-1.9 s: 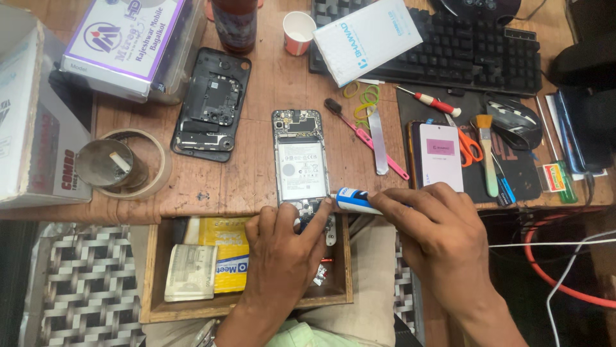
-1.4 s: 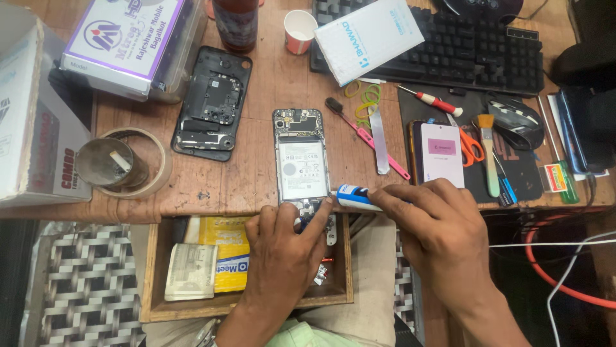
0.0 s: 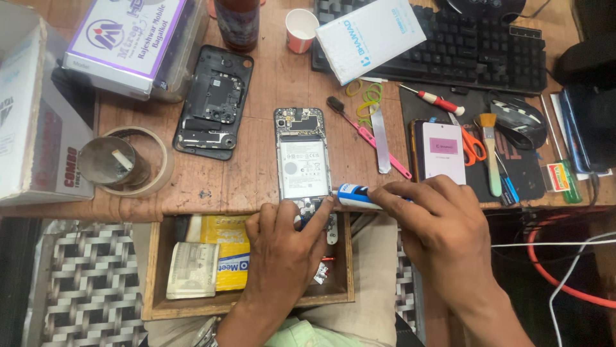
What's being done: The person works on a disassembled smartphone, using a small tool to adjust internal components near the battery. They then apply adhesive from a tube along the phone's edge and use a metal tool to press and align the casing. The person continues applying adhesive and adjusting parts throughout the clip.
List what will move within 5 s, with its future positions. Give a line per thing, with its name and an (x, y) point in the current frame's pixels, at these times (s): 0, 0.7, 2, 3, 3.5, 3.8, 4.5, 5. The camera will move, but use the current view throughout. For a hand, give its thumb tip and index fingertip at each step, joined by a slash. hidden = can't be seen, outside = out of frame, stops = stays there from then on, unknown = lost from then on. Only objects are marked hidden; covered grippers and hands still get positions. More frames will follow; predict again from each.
blue and white adhesive tube: (370, 200) (463, 184) (420, 258) (377, 287) (368, 290) (358, 284) stops
small white pin cap of the tube: hidden hidden (302, 242) hidden hidden (320, 267) (327, 277) (332, 277)
left hand: (321, 234)/(331, 199) (324, 237)/(330, 201) (290, 242)/(299, 217) (304, 240)/(303, 240) (306, 282)/(297, 271) (326, 279)/(331, 259) (330, 285)/(331, 272) (329, 287)/(328, 274)
right hand: (404, 221)/(376, 188) (473, 202)/(459, 185) (402, 266)/(409, 247) (344, 279)/(360, 295) (337, 280)/(353, 295) (333, 273)/(347, 281) (332, 281)/(350, 275) (331, 282)/(347, 275)

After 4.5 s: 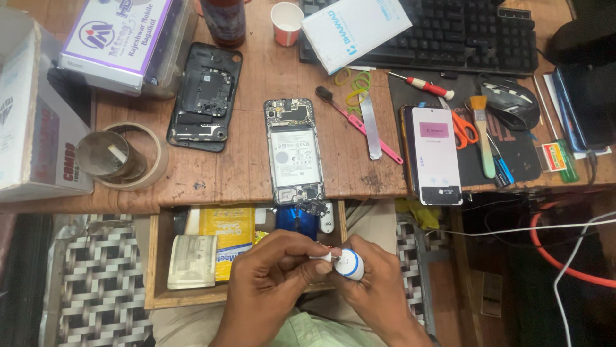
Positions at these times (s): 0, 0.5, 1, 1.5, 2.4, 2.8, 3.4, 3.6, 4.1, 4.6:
blue and white adhesive tube: (351, 266) (351, 266) (350, 267) (350, 268) (343, 279) (344, 281) (342, 274) (342, 274) (332, 272) (341, 247)
left hand: (324, 265)/(325, 252) (323, 267)/(321, 255) (322, 268)/(323, 254) (323, 267)/(323, 257) (318, 280)/(320, 267) (318, 284)/(330, 271) (321, 267)/(324, 259) (329, 270)/(321, 243) (305, 245)/(300, 239) (300, 219)/(283, 248)
right hand: (329, 265)/(347, 259) (328, 266)/(344, 258) (329, 268)/(345, 261) (331, 270)/(345, 262) (339, 295)/(335, 255) (329, 296)/(327, 264) (325, 284)/(333, 253) (320, 285)/(327, 264) (326, 304)/(317, 256) (359, 268)/(354, 231)

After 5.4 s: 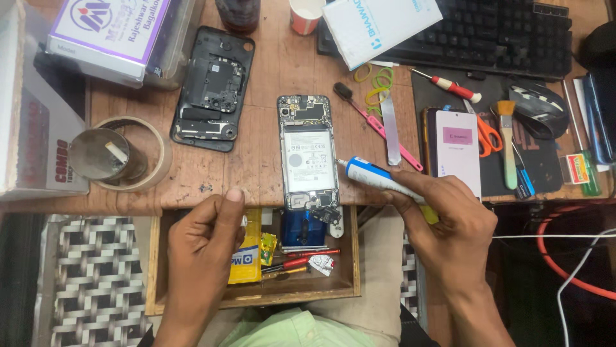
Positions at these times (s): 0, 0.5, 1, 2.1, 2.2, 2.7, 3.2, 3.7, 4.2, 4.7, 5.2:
blue and white adhesive tube: (383, 180) (381, 178) (379, 180) (377, 173) (377, 172) (374, 168) (373, 164) (373, 165) (372, 166) (371, 169) (372, 176)
left hand: (236, 197)/(240, 233) (241, 199)/(239, 237) (242, 198)/(236, 237) (242, 199)/(238, 237) (242, 199)/(238, 237) (243, 201)/(240, 238) (243, 201)/(237, 240) (242, 201)/(237, 238) (249, 202)/(244, 221) (262, 213)/(251, 212) (262, 216)/(252, 214)
right hand: (391, 196)/(399, 171) (393, 195)/(395, 168) (392, 197)/(394, 174) (392, 189)/(390, 164) (391, 187)/(389, 164) (389, 183)/(388, 160) (391, 185)/(387, 161) (390, 184)/(386, 160) (386, 185)/(385, 162) (387, 187)/(383, 163) (390, 194)/(383, 171)

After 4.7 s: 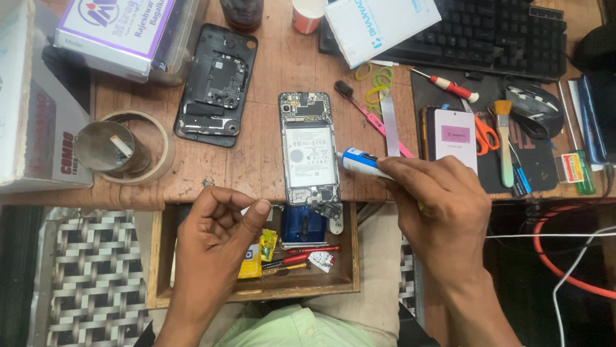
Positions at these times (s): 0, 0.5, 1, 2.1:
blue and white adhesive tube: (373, 166) (375, 173) (377, 187) (378, 201)
right hand: (389, 184)/(385, 160) (392, 191)/(386, 168) (393, 204)/(389, 182) (392, 219)/(390, 196)

